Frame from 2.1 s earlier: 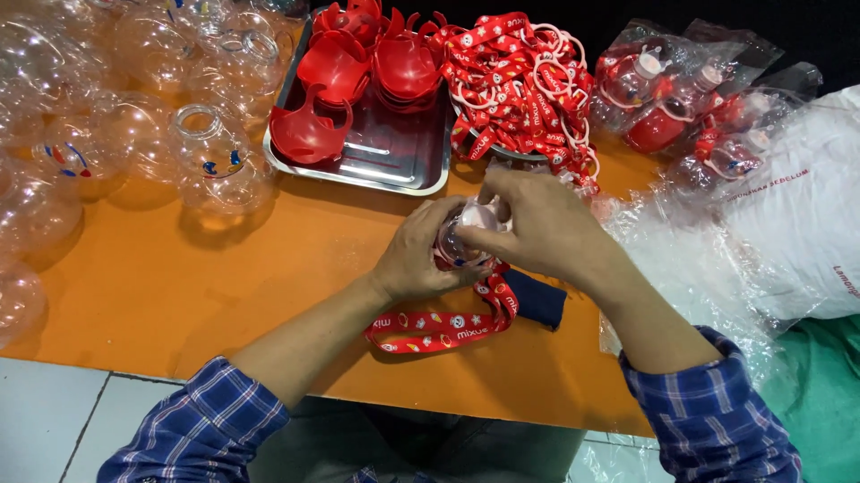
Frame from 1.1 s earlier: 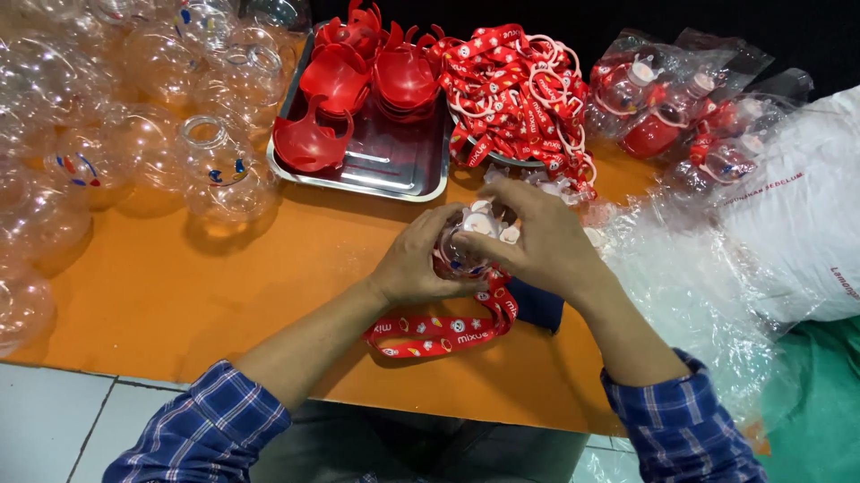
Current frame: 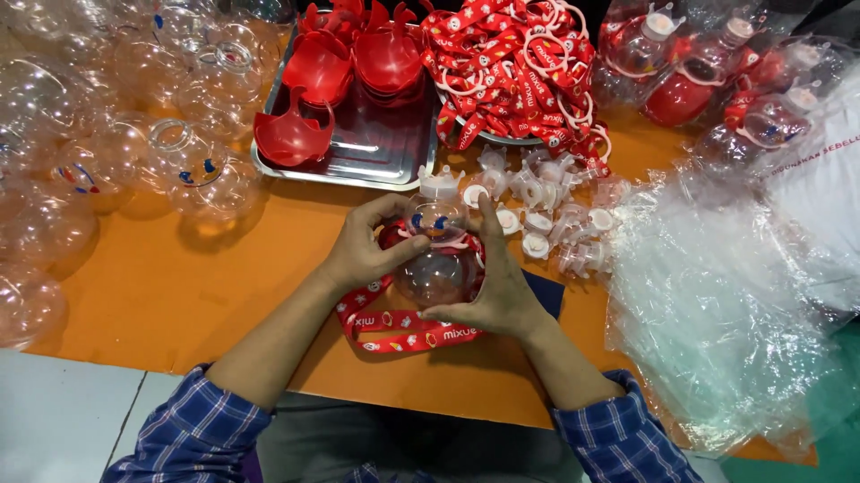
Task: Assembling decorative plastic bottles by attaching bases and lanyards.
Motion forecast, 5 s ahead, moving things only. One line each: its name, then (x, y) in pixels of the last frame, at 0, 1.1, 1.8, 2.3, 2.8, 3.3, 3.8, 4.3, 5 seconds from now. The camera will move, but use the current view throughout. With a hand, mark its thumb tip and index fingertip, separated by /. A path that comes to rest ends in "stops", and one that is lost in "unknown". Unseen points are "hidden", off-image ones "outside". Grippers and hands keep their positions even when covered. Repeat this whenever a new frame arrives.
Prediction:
clear plastic bottle with red base and white cap: (435, 250) (456, 252) (429, 228) (413, 229) (419, 233) stops
red printed lanyard: (403, 329) (420, 330) (426, 330) stops
clear plastic bag: hidden hidden hidden hidden hidden (718, 330) (734, 351) (581, 395) (465, 461)
left hand: (429, 243)/(424, 215) (438, 329)/(429, 182) (444, 274)/(431, 237) (443, 294)/(424, 210) (381, 270)/(408, 178) (346, 257)/(378, 182) (279, 271)/(331, 210) (517, 383)/(497, 283) (392, 271)/(419, 259)
right hand: (420, 317)/(485, 193) (507, 300)/(474, 208) (459, 272)/(458, 242) (514, 247)/(502, 220) (631, 276)/(707, 254) (624, 298)/(668, 272) (766, 293)/(752, 272) (486, 384)/(488, 349) (532, 292)/(518, 290)

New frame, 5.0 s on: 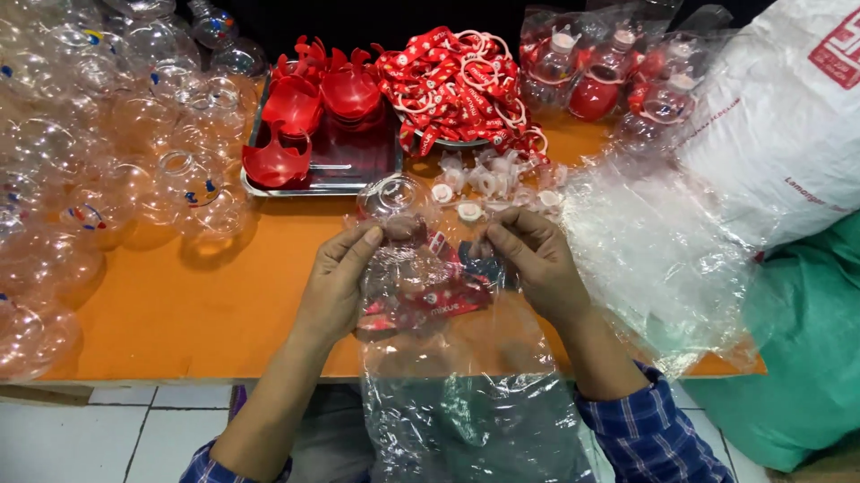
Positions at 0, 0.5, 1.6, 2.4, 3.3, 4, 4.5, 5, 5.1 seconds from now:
red printed lanyard: (423, 303) (423, 303) (423, 303) (423, 303) (423, 303) (423, 303) (401, 307) (390, 318) (389, 319)
clear plastic bag: (457, 369) (437, 362) (409, 280) (408, 143) (402, 174) (396, 193) (390, 212) (385, 198) (377, 191)
left hand: (378, 227)/(397, 217) (349, 242)/(364, 254) (361, 184)/(362, 194) (366, 219)/(366, 226) (374, 258)/(362, 162) (383, 263)/(376, 197) (394, 254)/(395, 229) (398, 249)/(380, 223) (408, 249)/(371, 217)
right hand: (487, 228)/(477, 230) (474, 244)/(461, 249) (442, 190)/(443, 204) (431, 217)/(432, 236) (404, 266)/(420, 161) (411, 266)/(427, 175) (387, 247)/(393, 218) (389, 271)/(427, 197) (407, 273)/(436, 198)

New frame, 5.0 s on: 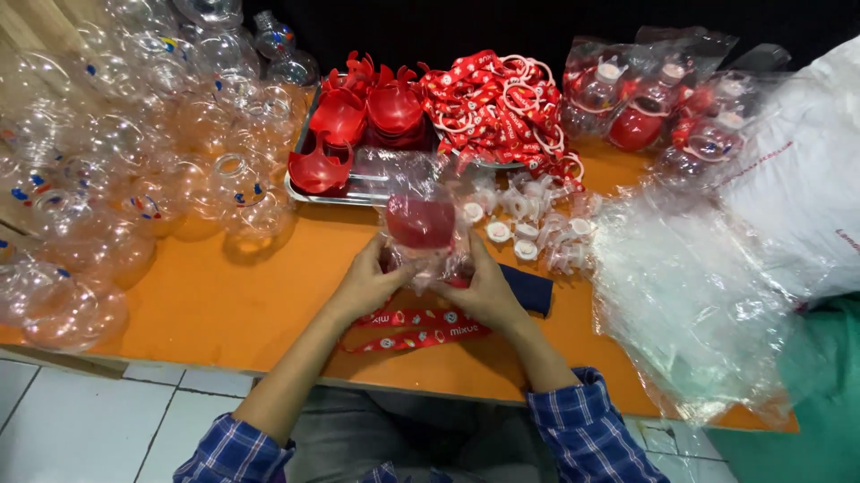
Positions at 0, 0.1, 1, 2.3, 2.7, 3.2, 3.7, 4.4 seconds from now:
clear plastic bottle with red base and white cap: (421, 231) (411, 220) (423, 278) (421, 258) stops
red printed lanyard: (410, 329) (409, 330) (419, 334) (419, 282) (419, 282) (419, 282) (407, 340) (418, 240)
clear plastic bag: (417, 212) (410, 207) (422, 275) (421, 227) (421, 218) (413, 243) stops
left hand: (425, 264)/(410, 236) (434, 265)/(401, 230) (370, 243)/(377, 245) (371, 224)/(377, 219) (360, 211)/(371, 198) (376, 296)/(352, 255) (377, 310)/(380, 312) (343, 230)/(359, 182)
right hand: (414, 284)/(456, 216) (431, 287)/(465, 218) (467, 247)/(469, 246) (473, 239)/(478, 218) (475, 207)/(465, 210) (472, 312)/(472, 311) (449, 314)/(442, 310) (485, 233)/(501, 214)

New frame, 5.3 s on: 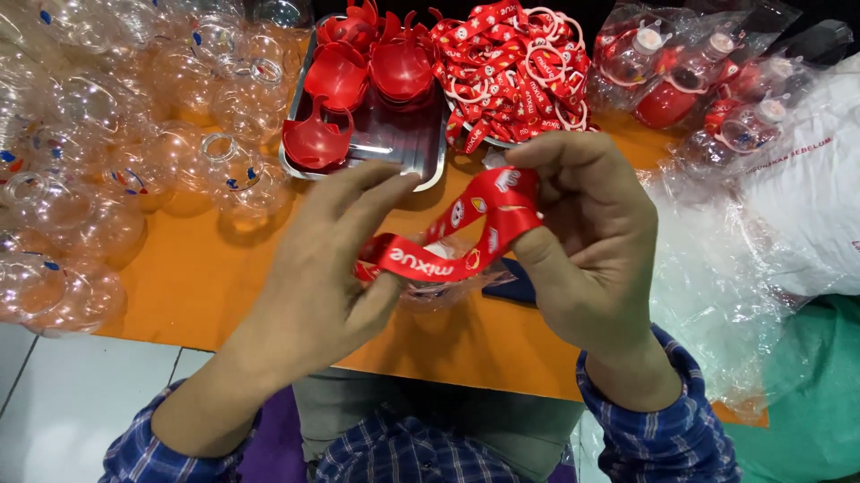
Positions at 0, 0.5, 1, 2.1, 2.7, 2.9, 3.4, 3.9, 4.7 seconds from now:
red printed lanyard: (454, 248) (450, 199) (441, 193) (459, 189) (459, 164) (456, 156) (426, 144) (442, 146) (457, 184)
left hand: (396, 255)/(411, 177) (401, 201)/(460, 121) (429, 169)/(463, 133) (448, 224)/(441, 196) (416, 156)/(428, 149) (406, 143)/(437, 99) (389, 127)/(440, 76) (435, 154)/(466, 109) (437, 245)/(425, 233)
right hand: (516, 216)/(525, 159) (477, 222)/(466, 173) (470, 219)/(450, 171) (482, 192)/(503, 177) (486, 184)/(490, 165) (479, 178)/(477, 160) (476, 222)/(463, 218) (482, 180)/(456, 185) (421, 166)/(423, 131)

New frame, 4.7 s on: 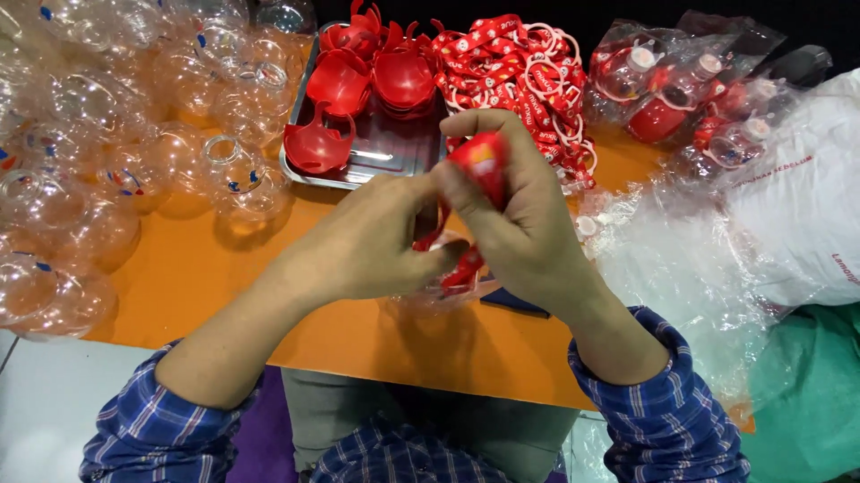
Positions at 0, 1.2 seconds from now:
right hand: (442, 170)/(442, 137) (499, 163)/(483, 144)

